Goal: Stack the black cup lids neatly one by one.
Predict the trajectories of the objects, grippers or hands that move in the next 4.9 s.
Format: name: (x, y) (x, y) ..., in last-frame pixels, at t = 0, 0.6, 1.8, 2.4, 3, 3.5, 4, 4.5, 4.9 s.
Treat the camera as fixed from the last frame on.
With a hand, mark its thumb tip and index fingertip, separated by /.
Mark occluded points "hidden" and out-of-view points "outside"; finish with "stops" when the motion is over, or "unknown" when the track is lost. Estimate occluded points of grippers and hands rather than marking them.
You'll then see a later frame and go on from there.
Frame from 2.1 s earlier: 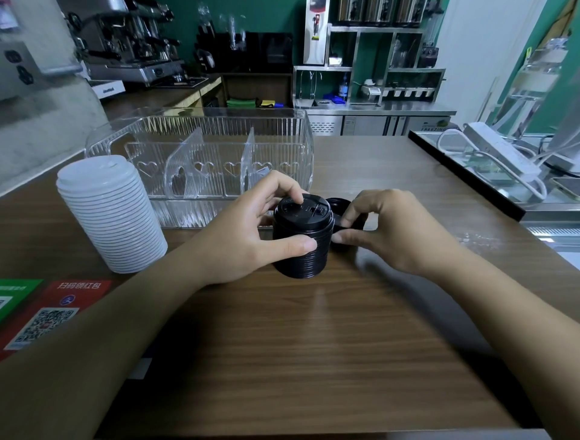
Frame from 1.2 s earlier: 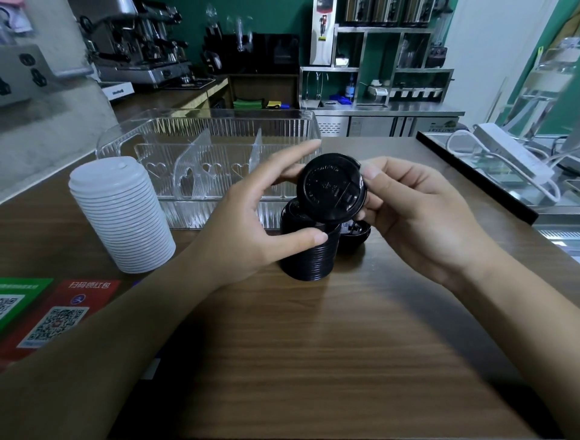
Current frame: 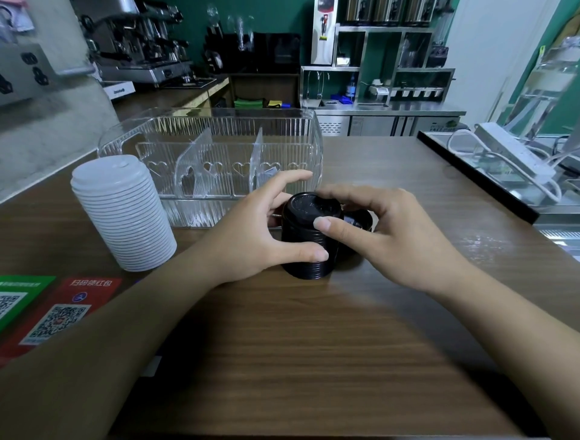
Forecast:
black cup lid: (356, 220) (356, 220) (357, 221) (362, 175) (339, 188) (326, 196) (325, 197) (317, 208) (319, 207)
left hand: (326, 256)/(315, 175) (317, 251)/(299, 206) (318, 251)/(300, 206) (316, 219)/(307, 189) (319, 229)/(310, 145) (323, 233)/(311, 169) (322, 236)/(309, 171) (323, 249)/(311, 182) (319, 251)/(314, 188)
right hand: (325, 222)/(319, 197) (326, 229)/(323, 195) (343, 246)/(354, 237) (381, 167)/(379, 180) (376, 169)/(362, 179) (351, 191)/(348, 155) (334, 214)/(332, 179) (321, 219)/(317, 185) (313, 224)/(316, 187)

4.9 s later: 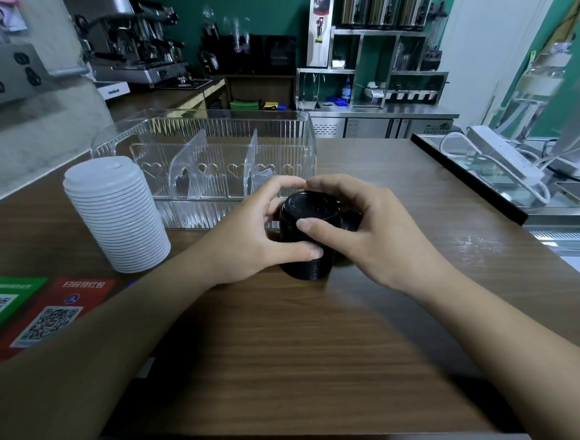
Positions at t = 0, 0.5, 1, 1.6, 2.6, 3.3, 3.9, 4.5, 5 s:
black cup lid: (351, 221) (351, 221) (350, 225) (352, 226) (358, 165) (321, 193) (315, 198) (309, 207) (309, 203)
left hand: (312, 252)/(307, 189) (315, 247)/(302, 203) (309, 249)/(298, 204) (311, 249)/(298, 203) (316, 223)/(297, 160) (324, 230)/(308, 163) (330, 249)/(305, 157) (324, 250)/(304, 180) (316, 247)/(295, 198)
right hand: (306, 225)/(309, 188) (335, 200)/(334, 185) (340, 248)/(333, 238) (338, 251)/(349, 241) (390, 150)/(376, 156) (329, 214)/(336, 157) (320, 212)/(320, 182) (314, 229)/(313, 191) (331, 228)/(327, 186)

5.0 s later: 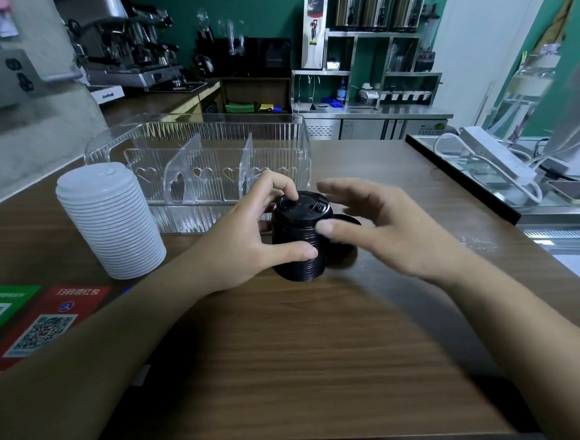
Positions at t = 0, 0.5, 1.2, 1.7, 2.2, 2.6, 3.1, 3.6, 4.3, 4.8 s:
black cup lid: (344, 230) (342, 229) (343, 230) (351, 190) (331, 196) (324, 202) (323, 192) (306, 209) stops
left hand: (311, 250)/(290, 202) (310, 249)/(292, 200) (307, 251)/(292, 201) (313, 249)/(297, 199) (317, 244)/(300, 160) (315, 237)/(304, 175) (315, 237)/(302, 176) (318, 251)/(303, 178) (310, 251)/(298, 190) (303, 244)/(296, 205)
right hand: (326, 231)/(322, 189) (338, 252)/(334, 242) (336, 238)/(345, 241) (372, 174)/(365, 180) (364, 173)/(349, 171) (352, 177)/(337, 180) (332, 201)/(332, 173) (316, 216)/(306, 192) (314, 224)/(310, 193) (354, 217)/(345, 211)

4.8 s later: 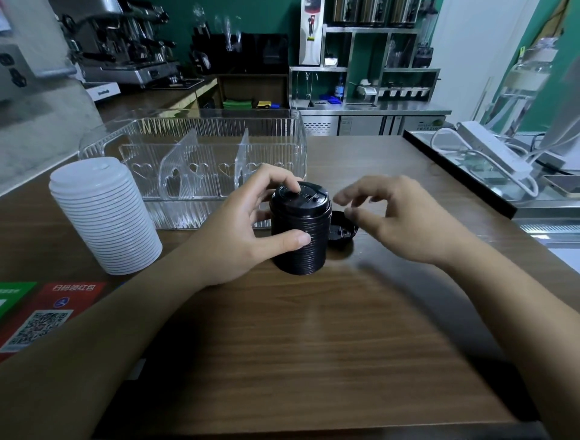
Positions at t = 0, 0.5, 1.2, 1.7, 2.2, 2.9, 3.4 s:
black cup lid: (342, 227) (341, 227) (344, 161) (316, 187) (311, 183) (306, 185) (302, 199)
left hand: (299, 238)/(292, 199) (299, 236)/(290, 196) (312, 232)/(296, 183) (317, 239)/(304, 154) (316, 230)/(296, 166) (322, 242)/(296, 162) (323, 248)/(290, 168)
right hand: (350, 211)/(342, 205) (341, 243)/(341, 240) (379, 151)/(366, 169) (351, 168)/(331, 178) (334, 181)/(333, 161) (316, 204)/(317, 175) (311, 218)/(307, 181)

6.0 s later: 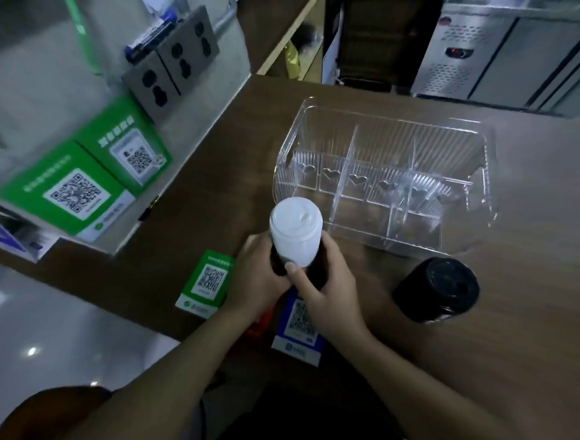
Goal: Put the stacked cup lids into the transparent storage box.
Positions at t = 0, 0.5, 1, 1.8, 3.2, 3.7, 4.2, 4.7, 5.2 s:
stack of white cup lids: (295, 232) (293, 235) (300, 235) (319, 163) (316, 178) stops
left hand: (295, 271)/(284, 240) (294, 268)/(279, 231) (286, 251)/(265, 221) (326, 204)/(303, 173) (327, 198)/(301, 178) (347, 242)/(337, 214) (431, 315)/(405, 269) (434, 329)/(417, 287) (427, 327)/(402, 283)
right hand: (291, 264)/(314, 228) (293, 270)/(319, 212) (296, 254)/(313, 195) (320, 176)/(330, 117) (313, 189)/(327, 145) (389, 225)/(397, 167) (452, 311)/(463, 249) (448, 322)/(467, 256) (447, 325)/(463, 257)

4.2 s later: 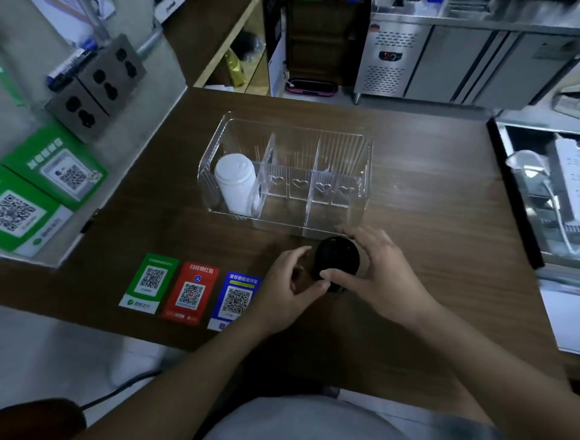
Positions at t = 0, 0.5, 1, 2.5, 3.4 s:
stack of black cup lids: (335, 263) (334, 266) (327, 266) (288, 193) (291, 196)
left hand: (324, 281)/(310, 249) (336, 293)/(324, 263) (329, 292)/(312, 261) (293, 214)/(283, 206) (299, 214)/(287, 204)
right hand: (326, 274)/(338, 228) (331, 283)/(343, 233) (326, 285)/(339, 234) (283, 202)/(299, 168) (287, 211)/(298, 172)

